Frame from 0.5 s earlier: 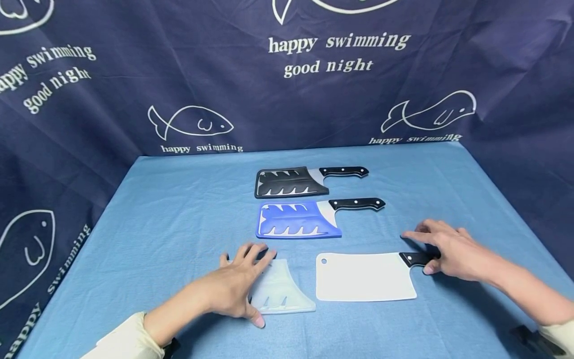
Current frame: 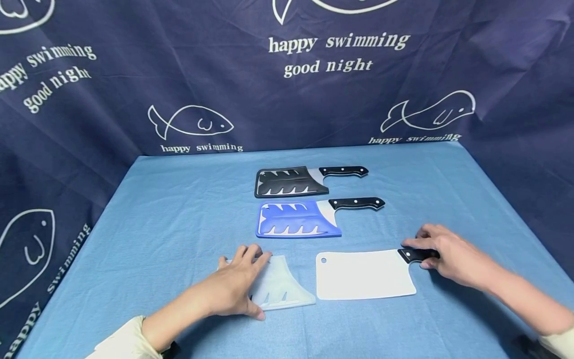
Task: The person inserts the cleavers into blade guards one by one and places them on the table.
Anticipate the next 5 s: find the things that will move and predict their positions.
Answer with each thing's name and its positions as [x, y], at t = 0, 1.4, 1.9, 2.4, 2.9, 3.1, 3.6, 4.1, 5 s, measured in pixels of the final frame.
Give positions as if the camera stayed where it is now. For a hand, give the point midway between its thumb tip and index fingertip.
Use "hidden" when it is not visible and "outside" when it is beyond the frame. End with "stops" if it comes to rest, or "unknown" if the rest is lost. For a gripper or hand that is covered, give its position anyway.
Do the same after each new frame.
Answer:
cleaver with black handle: [377, 273] [377, 228] [382, 217] [376, 219] [374, 223] [375, 221] [375, 221] [365, 229] [306, 234]
translucent white blade guard: [266, 283] [262, 243] [260, 228] [261, 226] [261, 226] [261, 226] [262, 227] [269, 231] [294, 235]
left hand: [275, 285] [267, 244] [266, 230] [267, 227] [267, 228] [267, 228] [268, 229] [277, 233] [301, 235]
right hand: [418, 255] [439, 218] [447, 208] [443, 211] [440, 213] [443, 211] [443, 210] [435, 216] [367, 219]

